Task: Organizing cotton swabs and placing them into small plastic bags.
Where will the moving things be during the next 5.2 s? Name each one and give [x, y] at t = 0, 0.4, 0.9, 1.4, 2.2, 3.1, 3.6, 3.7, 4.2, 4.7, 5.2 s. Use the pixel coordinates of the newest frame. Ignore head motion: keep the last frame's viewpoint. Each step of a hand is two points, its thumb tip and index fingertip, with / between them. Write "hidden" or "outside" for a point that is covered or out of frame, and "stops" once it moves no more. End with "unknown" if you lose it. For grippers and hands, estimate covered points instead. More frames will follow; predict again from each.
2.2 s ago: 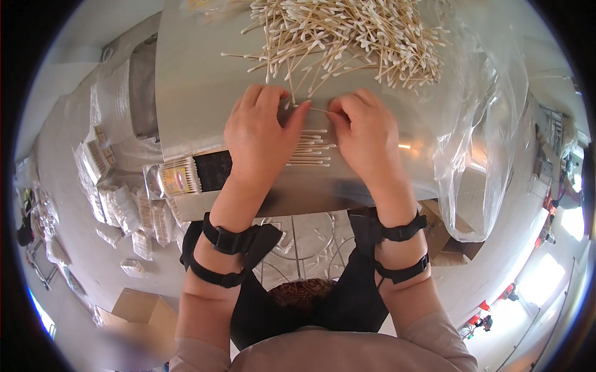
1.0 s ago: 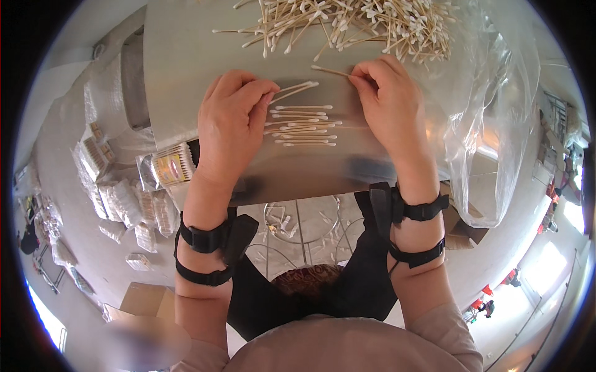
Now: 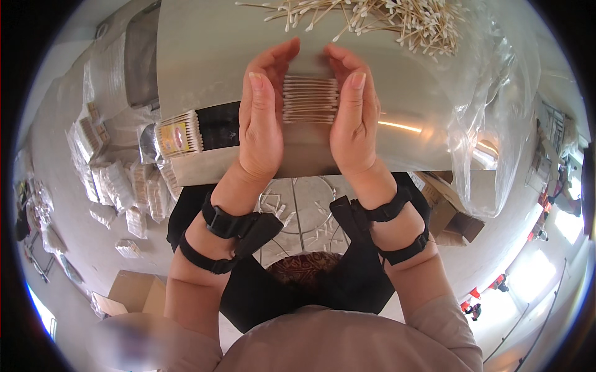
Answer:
row of wooden cotton swabs: [310, 100] [280, 99] [284, 99] [287, 99] [289, 103] stops
left hand: [252, 73]/[287, 43] [203, 78]/[244, 47] [243, 76]/[277, 44] [245, 78]/[279, 46] unknown
right hand: [357, 75]/[333, 53] [328, 61]/[300, 45] [319, 111]/[320, 116] [322, 120]/[322, 121] [324, 102]/[314, 101] [320, 92]/[313, 91] [321, 88]/[318, 87] [320, 85]/[318, 85] [314, 80]/[314, 80] [317, 83]/[316, 83] [315, 81]/[314, 78]

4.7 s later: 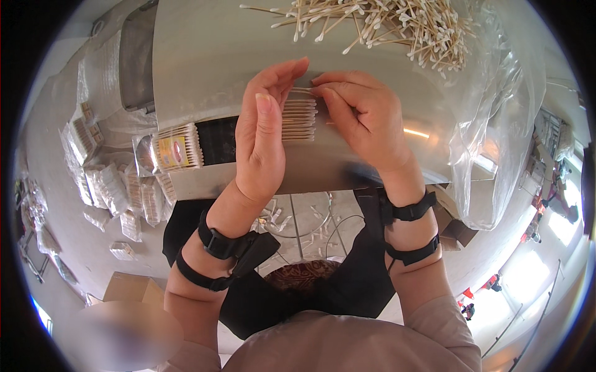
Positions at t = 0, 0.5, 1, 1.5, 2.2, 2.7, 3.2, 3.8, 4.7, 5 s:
row of wooden cotton swabs: [293, 120] [293, 120] [293, 120] [293, 120] [295, 116] [285, 116] [281, 120] [279, 118] [282, 117] [286, 118]
single wooden cotton swab: [296, 88] [296, 85] [284, 73] [329, 76] [332, 63] stops
right hand: [323, 97]/[323, 97] [322, 94]/[320, 91] [323, 94]/[314, 83] [336, 103]/[323, 90] [309, 129]/[315, 83] [289, 144]/[301, 88] [284, 143]/[290, 91] [283, 141]/[292, 89] [276, 143]/[299, 84] [295, 136]/[300, 94]

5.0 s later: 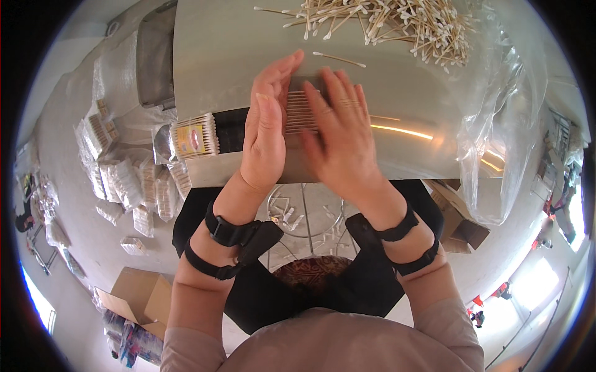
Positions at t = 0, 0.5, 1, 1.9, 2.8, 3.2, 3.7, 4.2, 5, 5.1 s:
row of wooden cotton swabs: [300, 112] [298, 111] [299, 113] [300, 114] [297, 112] [303, 113] hidden hidden [290, 125] [290, 125]
right hand: [308, 129]/[313, 88] [341, 136]/[326, 131] [343, 131]/[329, 122] [341, 128]/[327, 112] [301, 136]/[311, 86] [307, 122]/[312, 81] [306, 102]/[309, 66] [307, 105]/[310, 67] [304, 100]/[311, 64] [301, 101]/[308, 64]

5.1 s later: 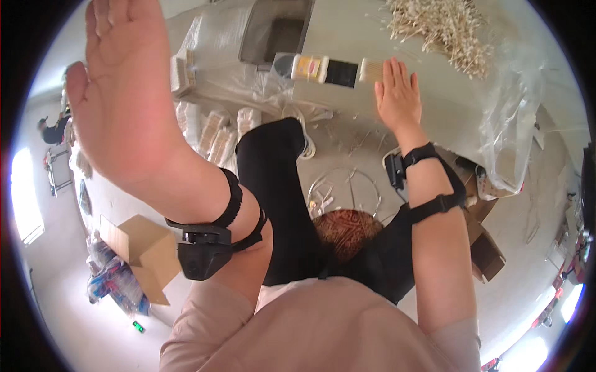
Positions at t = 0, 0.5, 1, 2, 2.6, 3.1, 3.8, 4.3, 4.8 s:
row of wooden cotton swabs: [378, 72] [378, 72] hidden hidden [348, 78] [328, 76] [328, 76] [326, 76] [314, 76]
right hand: [377, 83]/[385, 63] [378, 91]/[387, 68] [376, 99]/[381, 75] unknown

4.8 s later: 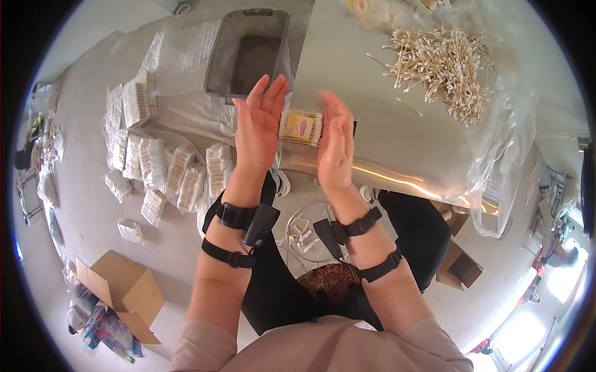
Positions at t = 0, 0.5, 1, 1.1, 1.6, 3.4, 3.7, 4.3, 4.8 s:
row of wooden cotton swabs: [305, 128] [303, 127] [305, 124] [304, 124] [304, 122] [379, 266] [423, 311] [410, 344] [403, 353]
small clear swab bag with yellow label: [300, 126] [300, 126] [302, 123] [301, 123] [301, 120] [376, 260] [420, 304] [407, 338] [400, 346]
left hand: [232, 95]/[270, 75] [248, 96]/[275, 76] [285, 126]/[300, 92] [293, 122]/[299, 91] [297, 119]/[300, 92] [388, 284]/[411, 258] [428, 322]/[446, 309] [420, 356]/[437, 343] [417, 361]/[430, 350]
right hand: [341, 119]/[333, 95] [334, 115]/[327, 93] [311, 148]/[331, 109] [304, 149]/[330, 109] [295, 149]/[328, 108] [401, 261]/[397, 235] [436, 318]/[439, 309] [423, 347]/[422, 346] [419, 359]/[419, 358]

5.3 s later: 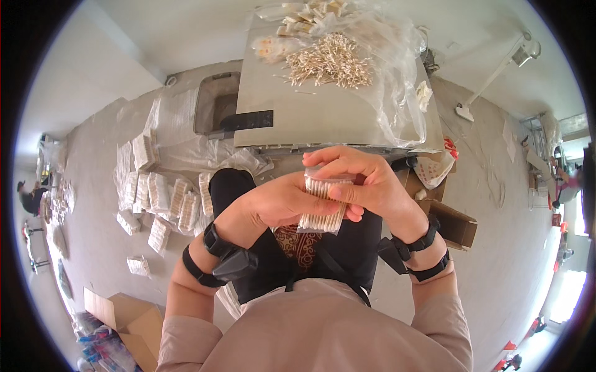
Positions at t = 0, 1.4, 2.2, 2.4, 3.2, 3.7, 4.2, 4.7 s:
row of wooden cotton swabs: [324, 204] [312, 108] [307, 102] [306, 101] [297, 116] [297, 114] [296, 108] [292, 104]
small clear swab bag with yellow label: [324, 202] [312, 107] [308, 101] [307, 100] [297, 115] [297, 113] [296, 108] [293, 103]
left hand: [338, 207]/[357, 196] [296, 108]/[308, 114] [296, 111]/[296, 108] [294, 110]/[294, 108] [306, 112]/[310, 114] [303, 111]/[308, 110] [304, 112]/[306, 109] [299, 106]/[299, 97]
right hand: [329, 194]/[317, 179] [321, 91]/[314, 93] [316, 88]/[312, 87] [316, 87]/[311, 84] [298, 106]/[294, 105] [305, 101]/[300, 98] [303, 101]/[301, 97] [300, 102]/[301, 98]

